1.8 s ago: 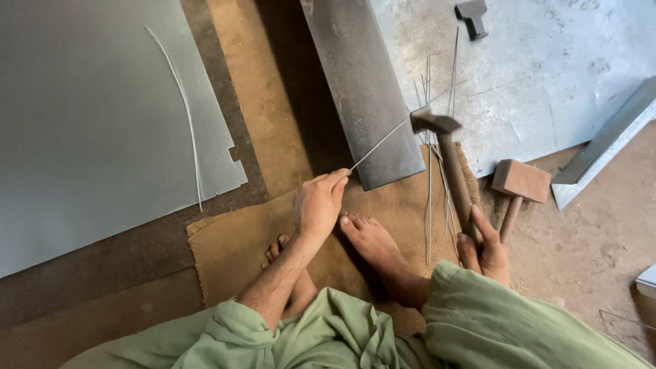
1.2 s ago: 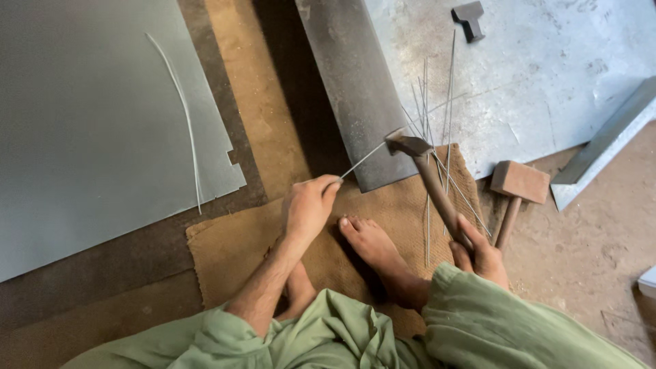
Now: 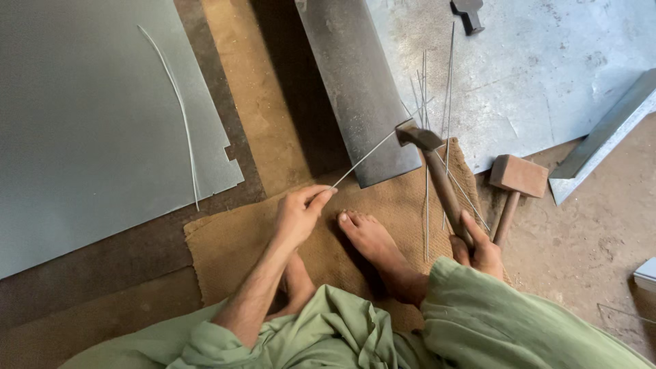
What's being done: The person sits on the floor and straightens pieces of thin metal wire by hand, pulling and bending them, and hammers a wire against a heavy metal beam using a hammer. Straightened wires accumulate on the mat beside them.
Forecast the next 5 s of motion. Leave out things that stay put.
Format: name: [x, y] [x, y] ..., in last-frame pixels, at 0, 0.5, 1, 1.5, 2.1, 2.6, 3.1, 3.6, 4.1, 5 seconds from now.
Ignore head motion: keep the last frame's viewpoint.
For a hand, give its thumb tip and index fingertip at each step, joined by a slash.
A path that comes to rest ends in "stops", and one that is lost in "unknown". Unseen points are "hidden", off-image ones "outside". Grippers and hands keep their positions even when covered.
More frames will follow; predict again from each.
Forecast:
metal hammer with wooden handle: [439, 176] [432, 169] [427, 167] [451, 171] [413, 184] [423, 179] [377, 147] [464, 96] [458, 133] [423, 158]
thin metal wire: [359, 164] [338, 178] [317, 188] [310, 187] [329, 185] [330, 181] [380, 183] [401, 193] [361, 162] [339, 175]
left hand: [329, 193]/[331, 190] [306, 214]/[311, 212] [287, 213]/[288, 205] [267, 220]/[269, 210] [317, 197]/[316, 190] [318, 191]/[317, 184] [383, 189]/[380, 179] [390, 200]/[393, 197] [349, 181]/[347, 175] [318, 199]/[320, 193]
right hand: [451, 235]/[461, 209] [451, 233]/[461, 206] [447, 232]/[459, 205] [453, 230]/[466, 205] [439, 245]/[447, 215] [447, 232]/[458, 204] [402, 189]/[402, 168] [420, 159]/[435, 138] [455, 208]/[469, 186] [442, 226]/[449, 195]

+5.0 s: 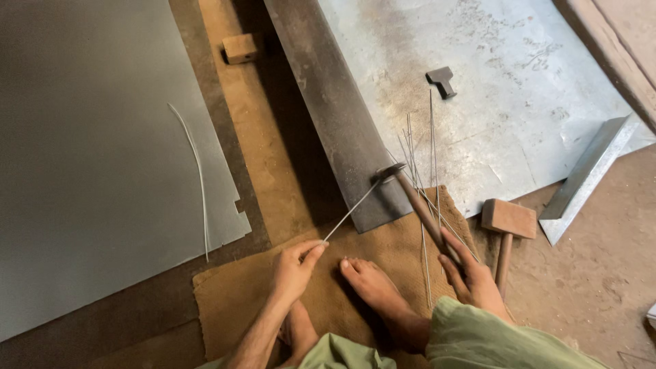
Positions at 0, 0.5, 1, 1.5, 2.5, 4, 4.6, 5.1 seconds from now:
metal hammer with wooden handle: [418, 205] [430, 216] [421, 209] [409, 222] [455, 223] [419, 217] [442, 230] [447, 222]
thin metal wire: [340, 223] [343, 216] [330, 228] [335, 224] [346, 213] [329, 239] [317, 238] [323, 245]
left hand: [321, 247]/[323, 241] [306, 255]/[305, 247] [300, 260]/[300, 249] [322, 238]/[322, 232] [331, 229]/[333, 217] [315, 252]/[318, 246] [286, 263]/[299, 246] [298, 270]/[303, 262]
right hand: [443, 271]/[446, 239] [454, 274]/[459, 247] [448, 277]/[454, 246] [436, 278]/[440, 246] [472, 282]/[486, 258] [449, 278]/[454, 253] [468, 287]/[479, 270] [467, 280]/[480, 257]

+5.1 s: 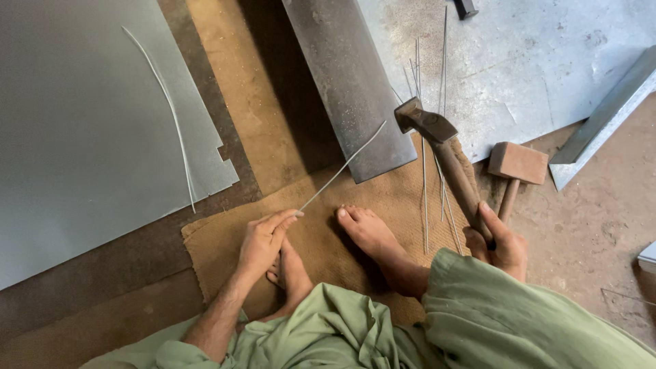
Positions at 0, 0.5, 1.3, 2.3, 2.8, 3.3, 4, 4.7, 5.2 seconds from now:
metal hammer with wooden handle: [451, 169] [449, 161] [407, 172] [398, 165] [396, 168] [435, 159] [399, 176] [426, 159] [417, 150]
thin metal wire: [318, 194] [323, 200] [324, 197] [336, 187] [333, 191] [334, 188] [321, 191] [343, 179] [346, 178]
left hand: [292, 220]/[296, 211] [298, 230]/[309, 230] [319, 205]/[325, 197] [328, 195]/[338, 196] [325, 197]/[335, 200] [338, 184]/[340, 179] [340, 181]/[345, 162] [342, 179]/[345, 175] [345, 180]/[347, 177]
right hand: [467, 229]/[484, 207] [465, 226]/[484, 203] [433, 225]/[440, 192] [452, 229]/[455, 197] [449, 230]/[450, 199] [469, 219]/[482, 189] [443, 237]/[446, 208] [449, 217]/[462, 189] [445, 214]/[453, 182]

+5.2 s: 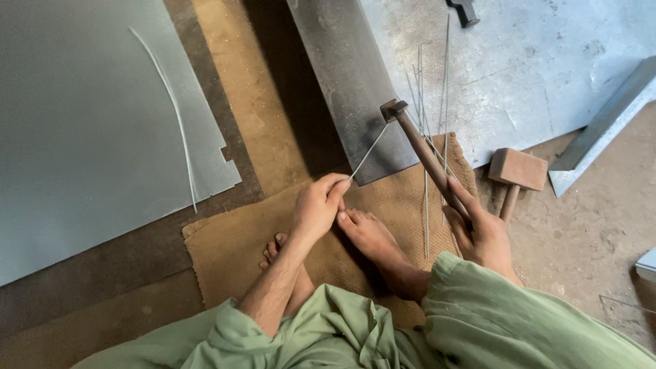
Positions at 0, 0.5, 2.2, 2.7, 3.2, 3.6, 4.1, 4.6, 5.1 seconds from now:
metal hammer with wooden handle: [422, 152] [417, 171] [418, 149] [408, 155] [398, 162] stops
thin metal wire: [347, 181] [335, 185] [339, 186] [270, 132] [328, 195] [348, 221] [319, 215] [329, 208] [306, 182]
left hand: [346, 183]/[348, 180] [354, 165]/[350, 168] [335, 188]/[338, 192] [289, 127]/[279, 111] [352, 192]/[336, 173] [372, 243]/[360, 214] [321, 215]/[294, 198] [345, 222]/[338, 196] [339, 212]/[338, 195]
right hand: [445, 219]/[454, 186] [442, 234]/[447, 203] [445, 211]/[452, 181] unknown

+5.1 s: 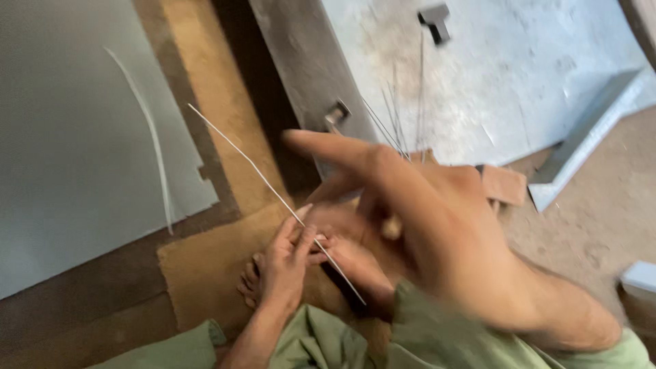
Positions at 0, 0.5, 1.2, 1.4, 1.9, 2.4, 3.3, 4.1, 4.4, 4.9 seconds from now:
metal hammer with wooden handle: [351, 152] [398, 178] [415, 156] [382, 169] [392, 140] [393, 176] [394, 171] [398, 199] [410, 185] [382, 174]
thin metal wire: [283, 201] [349, 189] [348, 185] [350, 191] [351, 185] [353, 179] [357, 147] [351, 140] [350, 161] [352, 199]
left hand: [317, 231]/[318, 212] [360, 218]/[367, 211] [359, 215]/[370, 213] [360, 219]/[371, 217] [361, 215]/[368, 216] [363, 209]/[367, 212] [363, 201]/[355, 200] [361, 194]/[357, 198] [357, 215]/[354, 214] [362, 252]/[362, 244]
right hand: [367, 251]/[357, 204] [415, 235]/[408, 237] [423, 225]/[430, 234] [412, 223]/[427, 227] [407, 202]/[420, 204] [416, 228]/[434, 232] [415, 223]/[431, 229] [424, 247]/[439, 253] [426, 240]/[437, 250] [407, 225]/[415, 227]

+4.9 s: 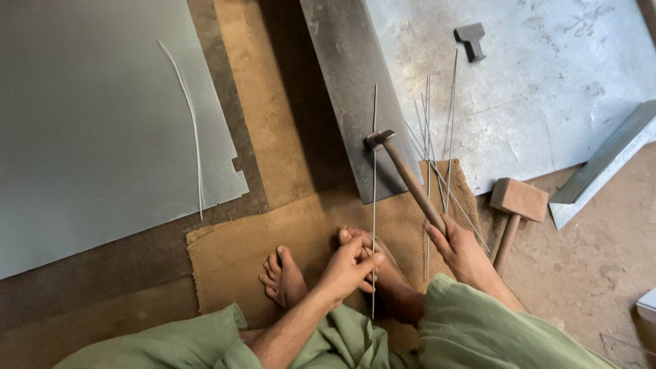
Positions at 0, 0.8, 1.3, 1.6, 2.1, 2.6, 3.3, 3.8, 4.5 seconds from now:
metal hammer with wooden handle: [408, 179] [431, 161] [421, 147] [422, 134] [417, 171] [415, 198] [425, 150] [415, 153] [411, 139]
thin metal wire: [374, 202] [373, 211] [372, 208] [371, 208] [376, 195] [376, 193] [371, 209] stops
left hand: [380, 253]/[380, 246] [376, 230]/[378, 227] [375, 232]/[380, 225] [374, 228]/[379, 221] [378, 213]/[381, 212] [379, 211]/[383, 213] [374, 225]/[381, 227] [370, 236]/[376, 236] [369, 234]/[378, 236]
right hand: [428, 230]/[434, 233] [441, 221]/[450, 226] [436, 210]/[450, 218] [434, 196]/[448, 205] [435, 230]/[448, 235] [446, 253]/[461, 257] [439, 214]/[451, 221] [435, 210]/[448, 213] [426, 198]/[441, 207]

